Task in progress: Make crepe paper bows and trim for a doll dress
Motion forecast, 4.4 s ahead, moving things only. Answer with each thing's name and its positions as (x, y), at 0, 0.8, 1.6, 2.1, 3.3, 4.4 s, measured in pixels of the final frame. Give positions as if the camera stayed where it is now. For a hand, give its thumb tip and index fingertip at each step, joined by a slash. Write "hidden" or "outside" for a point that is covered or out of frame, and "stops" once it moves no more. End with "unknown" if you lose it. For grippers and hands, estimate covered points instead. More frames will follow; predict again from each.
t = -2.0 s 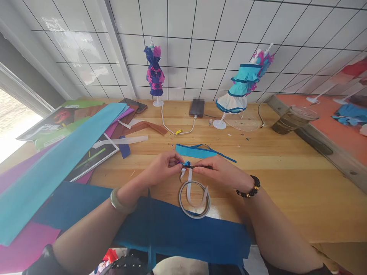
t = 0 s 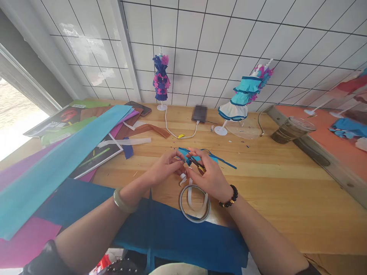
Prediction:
black and yellow thread snips: (196, 162) (201, 154) (202, 156) (201, 158) (209, 151) (255, 164)
small blue crepe paper bow: (188, 160) (188, 161) (188, 162) (188, 164) (191, 165) (182, 153)
white tape backing strip: (190, 189) (190, 189) (190, 189) (190, 189) (190, 189) (185, 177)
left hand: (186, 162)/(185, 161) (189, 167)/(188, 162) (188, 167)/(188, 162) (188, 164)/(185, 165) (187, 165)/(185, 165) (178, 155)/(178, 156)
right hand: (189, 169)/(188, 150) (192, 162)/(193, 148) (192, 164)/(195, 149) (192, 166)/(191, 152) (202, 153)/(199, 148) (195, 187)/(188, 184)

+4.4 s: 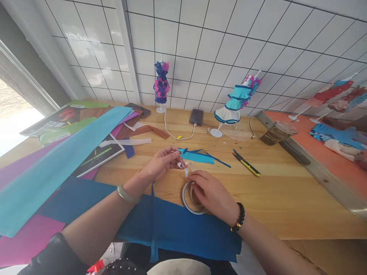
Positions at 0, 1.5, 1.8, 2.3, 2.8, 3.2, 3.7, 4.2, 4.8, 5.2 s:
roll of double-sided tape: (195, 197) (294, 170) (293, 178) stops
small blue crepe paper bow: (183, 152) (186, 152) (191, 159) (190, 162) (188, 163) (187, 164) (189, 161) (188, 165) (189, 164) (188, 160)
white tape backing strip: (187, 173) (249, 147) stops
left hand: (180, 153)/(179, 155) (182, 154)/(182, 157) (186, 162)/(186, 162) (190, 166)/(189, 160) (187, 167)/(187, 158) (186, 170)/(187, 158) (188, 165)/(185, 151) stops
right hand: (195, 183)/(188, 181) (283, 160)/(281, 153) (203, 169)/(200, 151) (193, 165)/(190, 162) (191, 164)/(189, 163) (191, 165)/(188, 164) (193, 163)/(190, 161) (190, 168)/(188, 159) (192, 164)/(190, 159) (193, 161)/(189, 156)

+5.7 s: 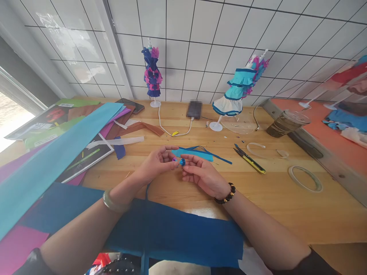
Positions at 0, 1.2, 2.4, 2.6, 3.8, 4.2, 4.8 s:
small blue crepe paper bow: (182, 162) (181, 165) (178, 163) (179, 163) (177, 171) (180, 166) (186, 170)
long narrow dark blue crepe paper strip: (146, 218) (146, 218) (146, 218) (146, 218) (147, 206) (149, 202) (152, 200)
left hand: (179, 163)/(179, 149) (180, 164)/(179, 150) (176, 159)/(180, 148) (180, 165)/(181, 149) (163, 155)/(160, 144) (165, 161)/(167, 147) (168, 158)/(169, 147)
right hand: (185, 167)/(183, 157) (184, 166)/(181, 162) (183, 165)/(184, 160) (183, 164)/(182, 160) (184, 171)/(179, 165) (186, 167)/(181, 170) (193, 170)/(182, 171)

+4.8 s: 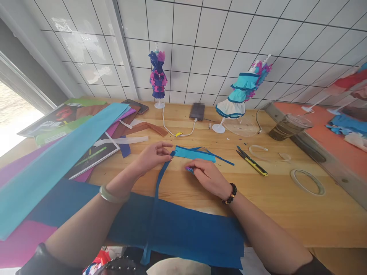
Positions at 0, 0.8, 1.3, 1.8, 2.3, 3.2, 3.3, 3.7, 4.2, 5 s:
black and yellow thread snips: (252, 161) (252, 161) (252, 161) (252, 161) (252, 161) (247, 151) (239, 152) (190, 159) (185, 159) (181, 159)
small blue crepe paper bow: (190, 169) (186, 165) (183, 163) (189, 157) (197, 138) stops
long narrow dark blue crepe paper strip: (156, 197) (158, 190) (158, 190) (158, 190) (151, 193) (150, 191) (154, 192) (146, 192) (145, 193) (149, 193)
left hand: (172, 158)/(173, 146) (185, 165)/(183, 150) (182, 167)/(183, 149) (169, 146)/(166, 138) (164, 156)/(164, 158) (176, 154)/(175, 158) (177, 158)/(175, 162) (177, 153)/(182, 161) (180, 155)/(182, 159) (181, 157)/(182, 160)
right hand: (196, 169)/(185, 170) (190, 166)/(186, 155) (193, 161)/(190, 153) (195, 155)/(194, 150) (209, 135)/(208, 132) (256, 155)/(250, 154) (244, 152)/(238, 151) (196, 160)/(193, 165) (191, 161)/(188, 167) (188, 161)/(182, 160)

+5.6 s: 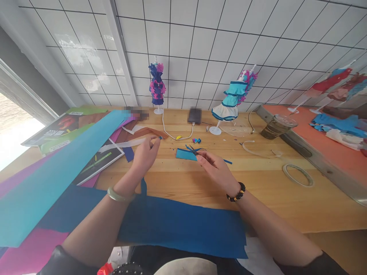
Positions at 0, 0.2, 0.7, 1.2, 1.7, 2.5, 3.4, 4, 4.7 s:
black and yellow thread snips: (195, 153) (200, 156) (193, 158) (195, 160) (198, 158) (194, 156) (195, 167) (199, 163) (197, 165)
long narrow dark blue crepe paper strip: (143, 183) (141, 186) (139, 160) stops
small dark blue crepe paper piece: hidden hidden (177, 155) (180, 157) (178, 151) (172, 147) (181, 156) stops
left hand: (161, 141)/(159, 140) (159, 142)/(154, 131) (180, 155)/(178, 159) (181, 157)/(179, 162) (179, 154)/(180, 152) (170, 146)/(171, 153) (181, 157)/(183, 158) (182, 156)/(183, 159) (182, 156)/(181, 160)
right hand: (199, 156)/(195, 156) (199, 160)/(196, 155) (194, 164)/(191, 156) (193, 164)/(191, 157) (195, 163)/(193, 156) (195, 162)/(190, 160) (193, 160)/(184, 165) (198, 156)/(190, 162) (196, 158)/(188, 163)

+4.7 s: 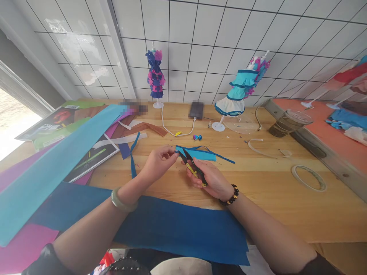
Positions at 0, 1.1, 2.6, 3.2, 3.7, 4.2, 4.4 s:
black and yellow thread snips: (194, 167) (195, 168) (197, 162) (200, 156) (201, 155) stops
small dark blue crepe paper piece: (177, 153) (178, 152) (187, 164) (188, 163) (188, 164) hidden hidden
left hand: (179, 155)/(178, 159) (180, 155)/(180, 159) (187, 165)/(187, 171) (185, 162)/(189, 160) (184, 165)/(189, 165) (181, 165)/(185, 166) (183, 165)/(185, 167)
right hand: (194, 158)/(185, 163) (195, 158)/(186, 166) (188, 166)/(192, 160) (190, 166)/(193, 157) (193, 163)/(191, 157) stops

